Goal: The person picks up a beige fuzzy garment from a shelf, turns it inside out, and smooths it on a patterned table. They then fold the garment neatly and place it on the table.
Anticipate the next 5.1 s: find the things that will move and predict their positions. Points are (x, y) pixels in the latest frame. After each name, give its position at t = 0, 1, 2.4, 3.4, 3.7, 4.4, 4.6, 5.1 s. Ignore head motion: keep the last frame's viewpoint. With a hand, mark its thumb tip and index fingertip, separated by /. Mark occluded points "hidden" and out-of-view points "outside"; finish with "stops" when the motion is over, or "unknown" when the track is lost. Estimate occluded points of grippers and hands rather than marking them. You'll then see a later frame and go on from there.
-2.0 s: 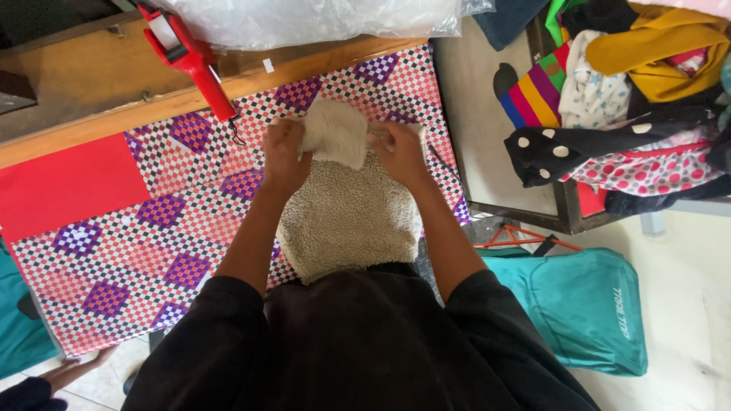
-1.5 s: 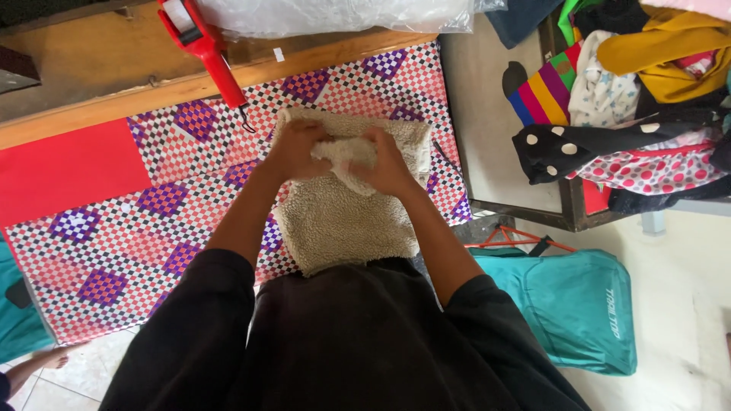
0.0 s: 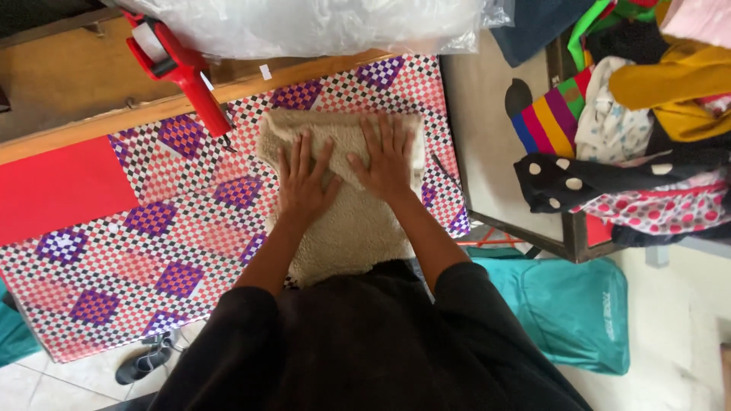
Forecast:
beige fuzzy garment: (346, 192) (339, 182) (337, 163) (334, 159) (338, 150) (326, 157) (327, 155) (335, 158)
left hand: (343, 174)/(334, 138) (295, 244)/(303, 231) (287, 197)/(288, 175) (312, 153)/(307, 142) (312, 154)/(301, 129) (355, 178)/(339, 138) (354, 161)/(347, 129) (282, 168)/(275, 152)
right hand: (348, 155)/(363, 117) (388, 234)/(389, 220) (386, 186)/(374, 168) (378, 150)/(370, 137) (366, 138)/(397, 121) (353, 106)/(335, 85) (355, 121)/(331, 105) (324, 216)/(312, 205)

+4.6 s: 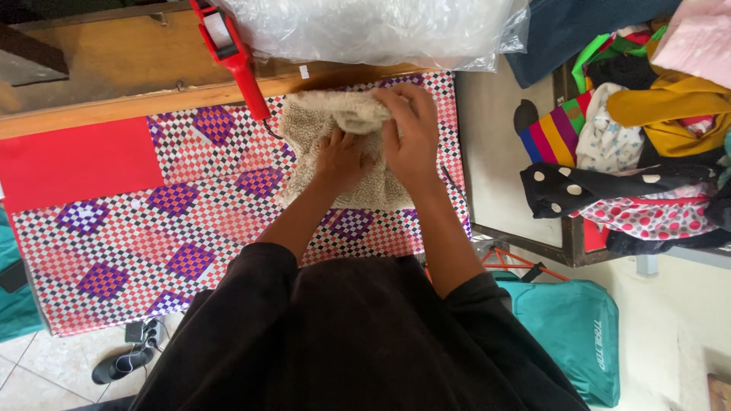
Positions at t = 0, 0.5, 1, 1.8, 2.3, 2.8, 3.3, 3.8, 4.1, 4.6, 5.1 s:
beige fuzzy garment: (354, 146) (359, 152) (361, 154) (365, 150) (370, 163) (353, 181) (362, 188) (371, 199) (386, 204) (396, 203) (396, 197)
left hand: (374, 160)/(370, 131) (309, 157)/(304, 143) (345, 166)/(292, 121) (374, 149)/(376, 114) (367, 190)/(375, 179) (336, 183)/(342, 176) (366, 195)/(358, 174) (373, 194)/(363, 181) (383, 212)/(385, 181) (367, 247)/(397, 204) (373, 209)/(383, 197)
right hand: (391, 110)/(373, 93) (344, 205)/(333, 193) (407, 142)/(405, 121) (375, 135)/(393, 106) (386, 166)/(412, 147) (398, 207)/(403, 203) (377, 199)/(393, 181) (392, 218)/(390, 197) (407, 201)/(407, 184) (434, 208)/(435, 191) (435, 184)/(436, 172)

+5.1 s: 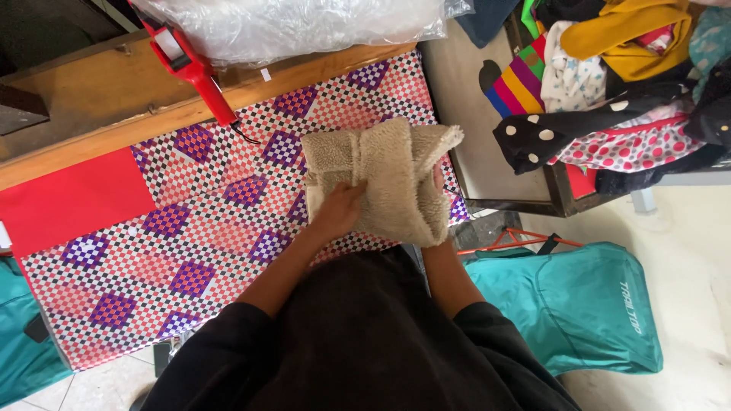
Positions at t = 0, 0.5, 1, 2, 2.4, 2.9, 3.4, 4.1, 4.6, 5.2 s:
beige fuzzy garment: (379, 180) (340, 177) (298, 186) (326, 177) (334, 181) (333, 175) (333, 181) (329, 180) (291, 204) (91, 233)
left hand: (357, 196)/(367, 183) (322, 190)/(340, 197) (313, 204)/(299, 207) (305, 194)/(289, 188) (320, 194)/(302, 196) (305, 189)/(275, 163) (290, 177)/(293, 189) (308, 199)/(292, 200) (262, 230)/(247, 221) (71, 266)/(67, 267)
right hand: (415, 160)/(414, 148) (345, 162)/(374, 133) (294, 176)/(292, 159) (360, 189)/(379, 175) (366, 193)/(383, 181) (370, 180)/(391, 164) (371, 172)/(384, 171) (358, 187)/(378, 183) (312, 217)/(340, 193) (107, 236)/(146, 204)

